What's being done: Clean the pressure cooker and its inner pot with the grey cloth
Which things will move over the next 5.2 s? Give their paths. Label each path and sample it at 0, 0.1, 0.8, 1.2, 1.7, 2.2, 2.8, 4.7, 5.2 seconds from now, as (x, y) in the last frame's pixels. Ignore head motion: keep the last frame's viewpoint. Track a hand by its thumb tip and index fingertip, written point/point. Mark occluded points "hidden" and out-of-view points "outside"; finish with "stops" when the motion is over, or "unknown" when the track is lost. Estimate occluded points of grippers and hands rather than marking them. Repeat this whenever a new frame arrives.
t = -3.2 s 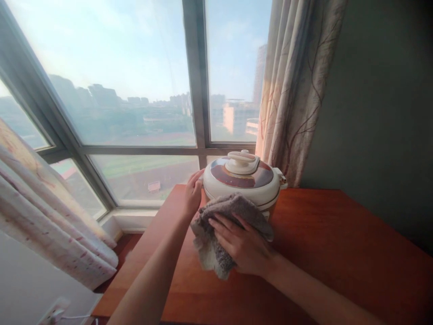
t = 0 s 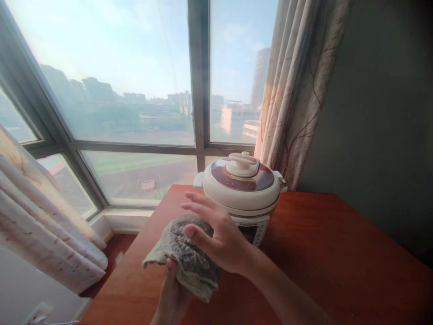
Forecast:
grey cloth: (186, 255) (181, 246) (207, 226) (212, 207) (217, 183) (207, 199) (198, 212) (201, 222) (215, 244)
left hand: (173, 255)/(186, 237) (183, 248)/(181, 234) (228, 235)/(218, 219) unknown
right hand: (187, 229)/(182, 206) (215, 191)/(205, 183) (235, 160)/(237, 154) stops

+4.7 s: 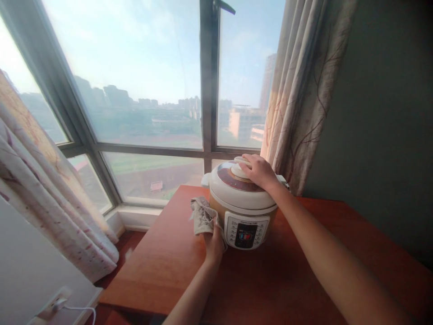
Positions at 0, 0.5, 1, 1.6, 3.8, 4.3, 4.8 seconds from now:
grey cloth: (206, 219) (218, 241) (222, 241) (207, 207) (206, 177) (212, 175) (218, 172)
left hand: (215, 218)/(209, 209) (229, 243)/(219, 232) (231, 246)/(218, 236) (215, 211)/(208, 201) (212, 176)/(213, 173) unknown

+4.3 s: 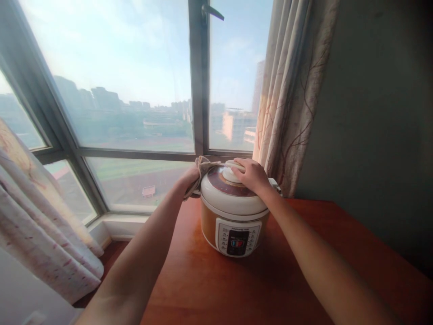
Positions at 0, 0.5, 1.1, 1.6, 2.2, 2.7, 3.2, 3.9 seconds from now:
grey cloth: (202, 180) (208, 177) (210, 186) (211, 177) (199, 182) (190, 186) (189, 212) (191, 197)

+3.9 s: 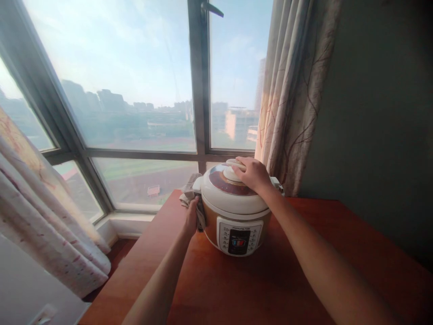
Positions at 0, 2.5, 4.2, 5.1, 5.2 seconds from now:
grey cloth: (192, 196) (193, 196) (191, 224) (208, 258) (204, 259)
left hand: (199, 196)/(201, 195) (199, 190)/(200, 188) (204, 229)/(204, 226) (217, 270)/(214, 265) (209, 270)/(205, 266)

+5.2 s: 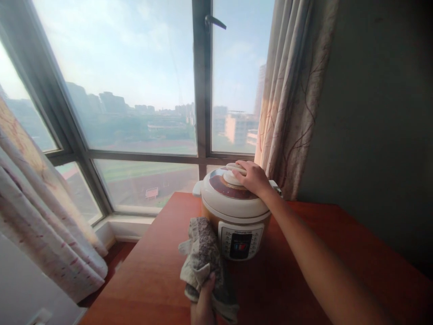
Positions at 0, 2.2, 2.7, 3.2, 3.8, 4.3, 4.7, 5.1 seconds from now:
grey cloth: (204, 261) hidden hidden hidden (201, 174) stops
white and brown pressure cooker lid: (237, 189) (238, 187) (249, 173) (315, 189) (337, 235) (324, 256) (321, 256) (321, 257)
right hand: (235, 170)/(236, 163) (228, 169)/(234, 168) (241, 153)/(247, 147) (304, 165)/(307, 160) (327, 206)/(331, 201) (312, 228)/(316, 220) (309, 228)/(314, 220) (306, 231)/(313, 221)

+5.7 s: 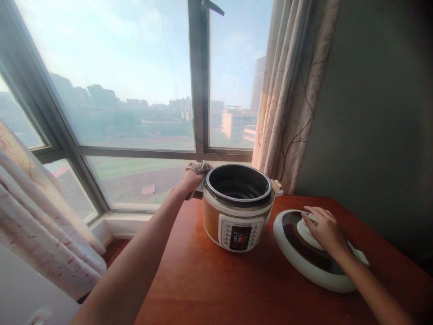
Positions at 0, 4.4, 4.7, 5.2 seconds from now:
grey cloth: (198, 171) hidden (178, 236) (186, 235)
black inner pot: (239, 183) (234, 251) (237, 262) (237, 257)
right hand: (303, 214)/(302, 209) (282, 245)/(282, 219) (279, 257)/(277, 236) (274, 252)/(272, 236)

